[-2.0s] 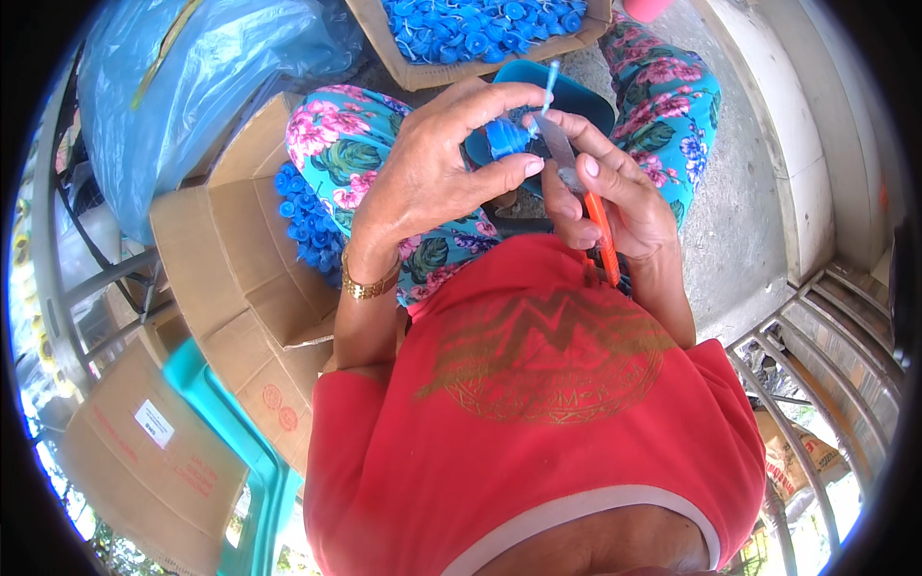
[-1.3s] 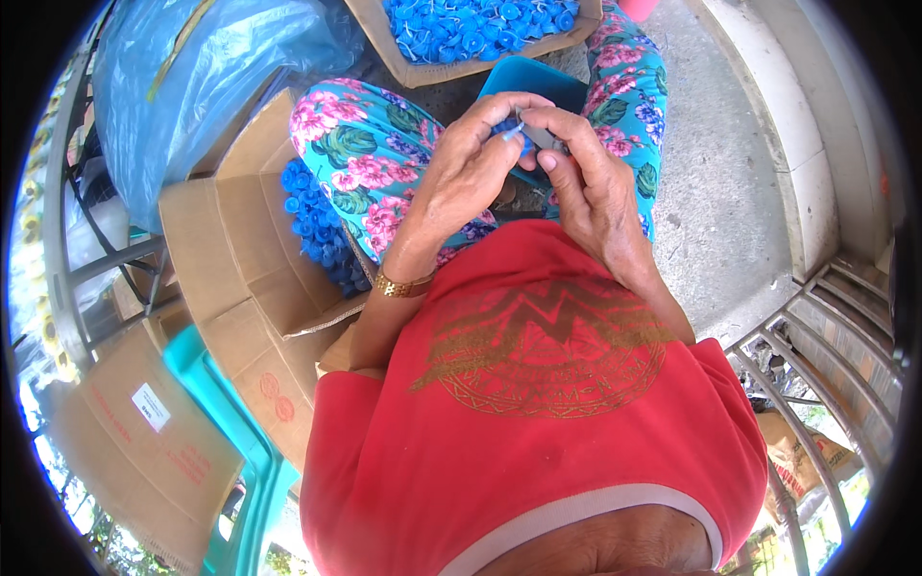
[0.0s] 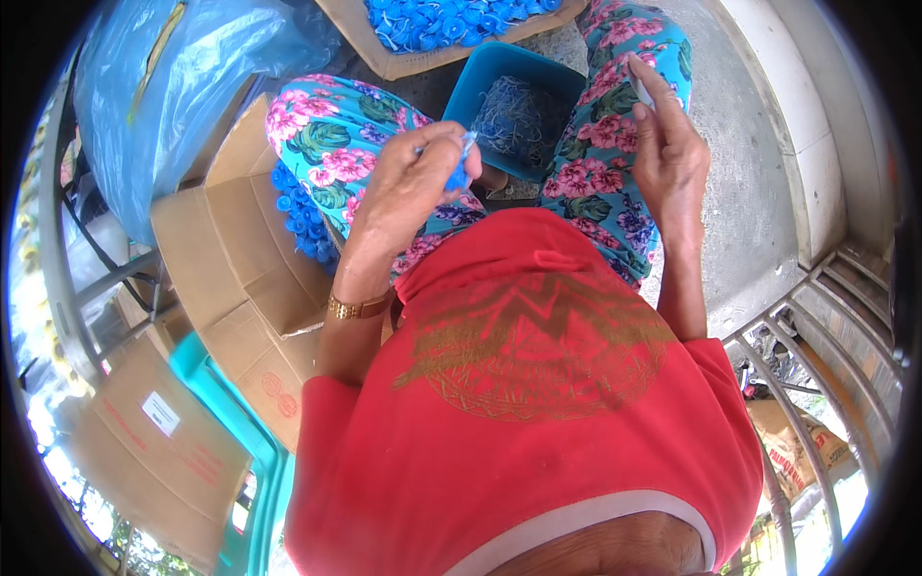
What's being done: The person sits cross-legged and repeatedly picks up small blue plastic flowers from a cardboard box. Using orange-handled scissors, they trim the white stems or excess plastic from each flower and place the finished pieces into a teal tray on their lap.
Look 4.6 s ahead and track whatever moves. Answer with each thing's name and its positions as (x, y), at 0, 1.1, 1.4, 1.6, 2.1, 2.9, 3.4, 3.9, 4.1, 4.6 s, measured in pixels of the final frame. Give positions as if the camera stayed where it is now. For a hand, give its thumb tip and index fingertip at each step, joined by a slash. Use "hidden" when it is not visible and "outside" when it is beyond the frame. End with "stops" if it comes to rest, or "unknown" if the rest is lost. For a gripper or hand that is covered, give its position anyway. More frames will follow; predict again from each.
orange-handled cutter: (647, 101) (508, 112) (506, 103) (511, 106) (553, 134) (526, 113) (526, 106) (546, 128) (544, 125) (542, 121)
small blue flower with white stem: (458, 167) (460, 80) (467, 82) (473, 87) (488, 78) (475, 83) (492, 78) (503, 78) (492, 71) (487, 75)
left hand: (469, 134)/(486, 161) (475, 98)/(463, 43) (486, 100)/(465, 50) (485, 104)/(472, 62) (502, 96)/(493, 54) (486, 97)/(494, 54) (502, 98)/(489, 51) (514, 100)/(493, 51) (507, 94)/(486, 42) (487, 92)/(482, 46)
right hand: (609, 112)/(604, 69) (501, 126)/(497, 71) (501, 112)/(492, 64) (509, 114)/(497, 72) (542, 93)/(519, 77) (521, 115)/(511, 76) (521, 108)/(516, 66) (538, 89)/(520, 62) stops

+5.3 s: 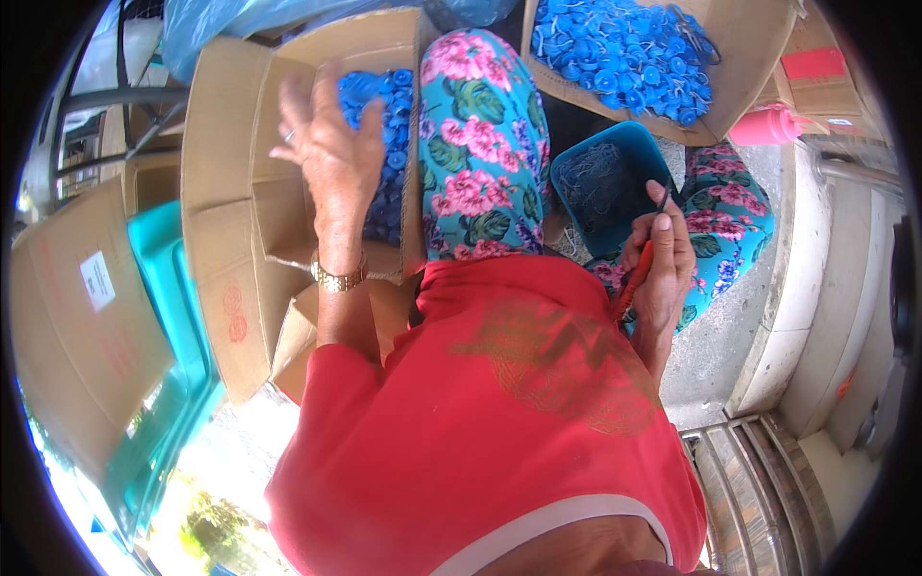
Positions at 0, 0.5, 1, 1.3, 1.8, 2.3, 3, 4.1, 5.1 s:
orange-handled cutter: (644, 259) (627, 255) (671, 229) (683, 240) (680, 243) (666, 214) (758, 259) (682, 238) (688, 252)
small blue flower with white stem: hidden hidden (662, 135) (671, 162) (676, 169) (650, 172) (602, 174) (680, 189) (678, 205)
left hand: (374, 100)/(350, 61) (610, 90)/(588, 69) (661, 155)/(673, 121) (666, 189)/(683, 147) (673, 195)/(689, 153) (678, 195)/(672, 163) (637, 196)/(643, 167) (675, 160)/(695, 168) (693, 213)/(698, 188)
right hand: (664, 215)/(650, 189) (648, 221)/(615, 212) (695, 216)/(668, 170) (708, 222)/(687, 175) (698, 227)/(686, 183) (660, 225)/(683, 186) (729, 250)/(753, 226) (664, 238)/(695, 195) (679, 258)/(689, 207)

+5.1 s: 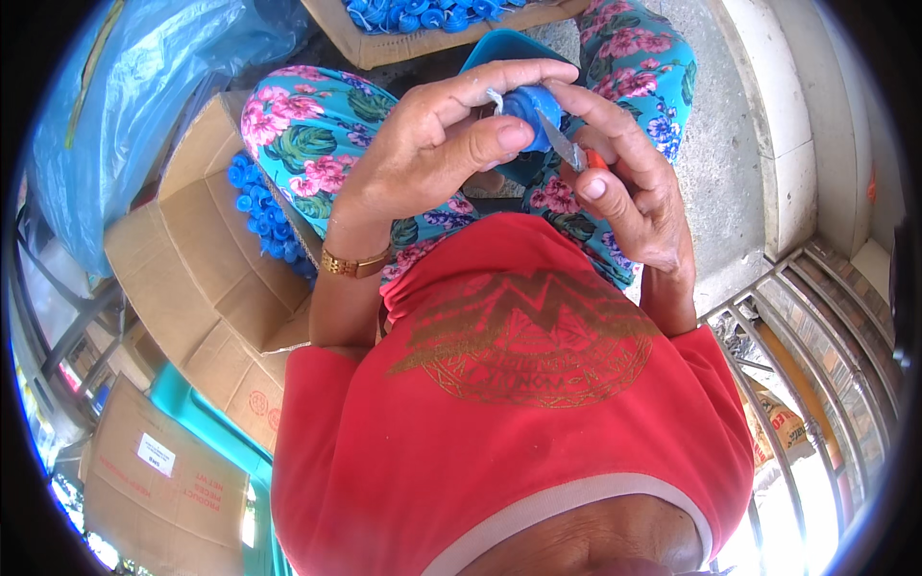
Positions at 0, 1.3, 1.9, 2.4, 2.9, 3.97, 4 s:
orange-handled cutter: (585, 160) (587, 139) (583, 137) (587, 133) (592, 145) (603, 168) (602, 169)
small blue flower with white stem: (529, 118) (541, 91) (542, 109) (541, 93) (546, 100) (536, 126) (535, 126)
left hand: (535, 125)/(558, 73) (511, 69)/(550, 55) (526, 83)/(556, 73) (520, 76)/(556, 63) (515, 73)/(559, 66) (471, 68)/(556, 91) (464, 68)/(553, 92)
right hand: (576, 174)/(558, 104) (566, 140)/(571, 83) (572, 141)/(568, 88) (587, 134)/(573, 80) (570, 145)/(577, 89) (599, 136)/(574, 110) (595, 136)/(571, 115)

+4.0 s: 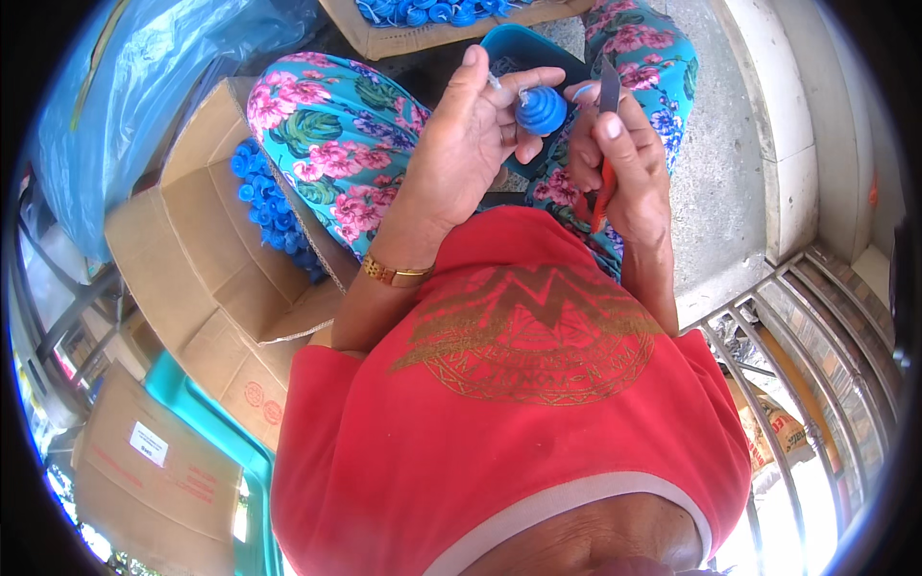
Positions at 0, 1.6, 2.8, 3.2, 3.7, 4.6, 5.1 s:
orange-handled cutter: (606, 151) (584, 125) (583, 141) (557, 108) (554, 113) (571, 96) (580, 88)
small blue flower with white stem: hidden hidden (508, 89) (502, 83) (502, 88) (394, 66) hidden
left hand: (471, 50)/(558, 78) (480, 18)/(458, 14) (525, 114)/(521, 19) (525, 92)/(522, 35) (527, 86)/(541, 56) (351, 86)/(394, 59) (268, 147)/(268, 117)
right hand: (599, 118)/(576, 100) (551, 109)/(536, 107) (584, 100)/(546, 71) (552, 116)/(540, 69) (565, 130)/(548, 73) (593, 88)/(572, 65) (576, 79)/(555, 63)

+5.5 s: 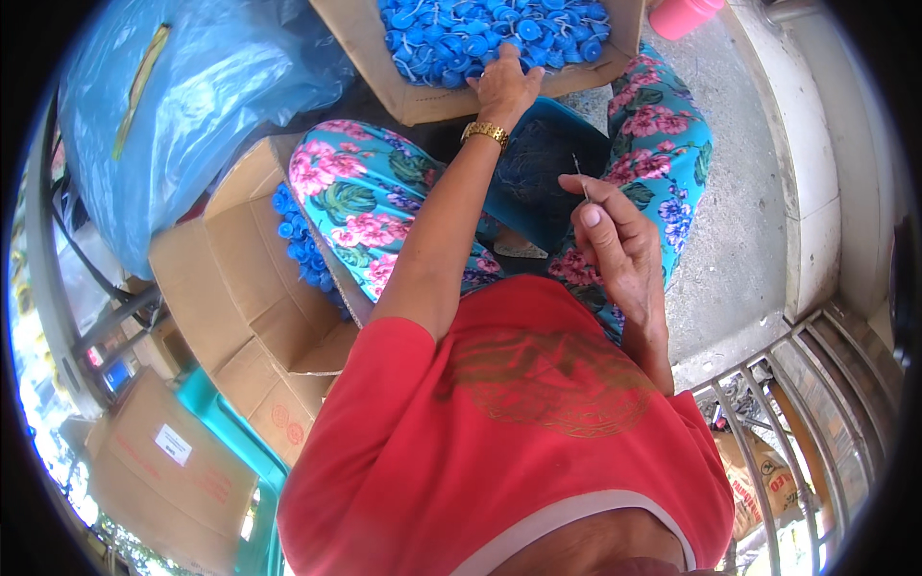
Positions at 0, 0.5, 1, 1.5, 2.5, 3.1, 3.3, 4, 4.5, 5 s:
orange-handled cutter: (589, 206) (620, 219) (625, 223) (631, 225) (613, 247) (620, 241) (608, 251) (573, 211) (578, 209) (601, 202)
small blue flower with white stem: hidden hidden hidden (606, 93) (567, 182) (554, 175) (553, 180) (543, 198) (530, 190) (526, 192)
left hand: (534, 70)/(513, 53) (523, 82)/(520, 72) (571, 69)/(582, 63) (598, 123)/(606, 80) (552, 178)/(583, 164) (539, 176)/(567, 155) (544, 178)/(570, 159) (552, 185)/(563, 153) (571, 199)/(562, 195) (550, 211)/(551, 191)
right hand: (587, 201)/(568, 185) (623, 181)/(596, 158) (627, 190)/(598, 174) (648, 189)/(607, 163) (639, 211)/(592, 165) (652, 198)/(588, 163) (636, 208)/(573, 175) (585, 221)/(577, 173) (582, 217)/(584, 173) (603, 211)/(607, 178)

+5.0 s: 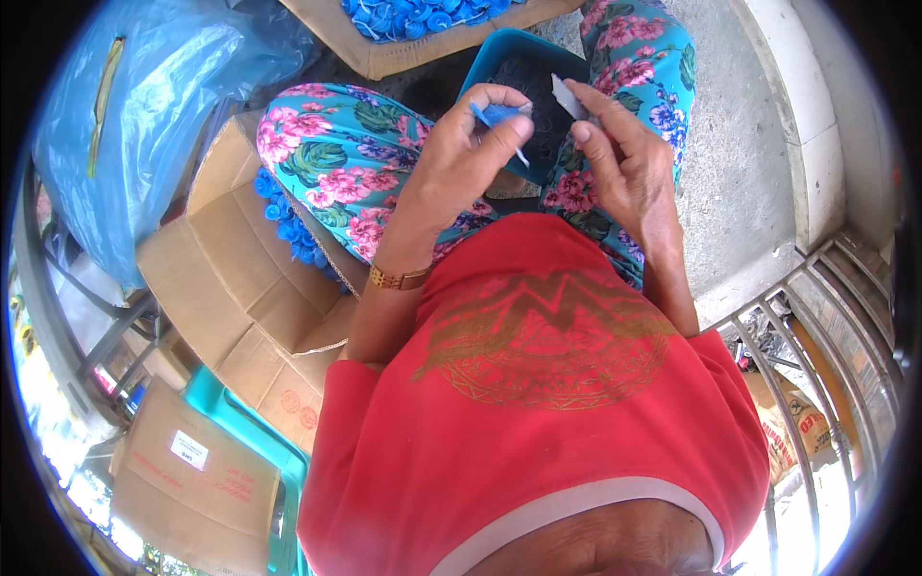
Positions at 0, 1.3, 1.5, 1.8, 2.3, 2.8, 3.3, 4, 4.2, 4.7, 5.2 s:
orange-handled cutter: (582, 115) (590, 147) (592, 144) (595, 145) (599, 163) (604, 151) (601, 147) (606, 147) (588, 154) (598, 147) (593, 147)
small blue flower with white stem: (498, 117) (547, 97) (551, 101) (553, 111) (552, 137) (562, 140) (550, 108) (564, 144) (546, 107) stops
left hand: (527, 131)/(526, 114) (517, 78)/(555, 55) (521, 90)/(555, 63) (538, 103)/(562, 67) (544, 135)/(576, 91) (556, 147)/(577, 80) (545, 113)/(560, 55) (565, 172)/(584, 95) (556, 144)/(558, 64) (550, 124)/(566, 55) (561, 139)/(567, 68)
right hand: (586, 124)/(584, 90) (563, 150)/(581, 76) (564, 147)/(584, 82) (571, 149)/(588, 93) (587, 166)/(588, 113) (586, 156)/(592, 123) (573, 156)/(585, 81) (583, 158)/(595, 102) (571, 157)/(589, 84) (564, 155)/(593, 81) (562, 153)/(591, 91)

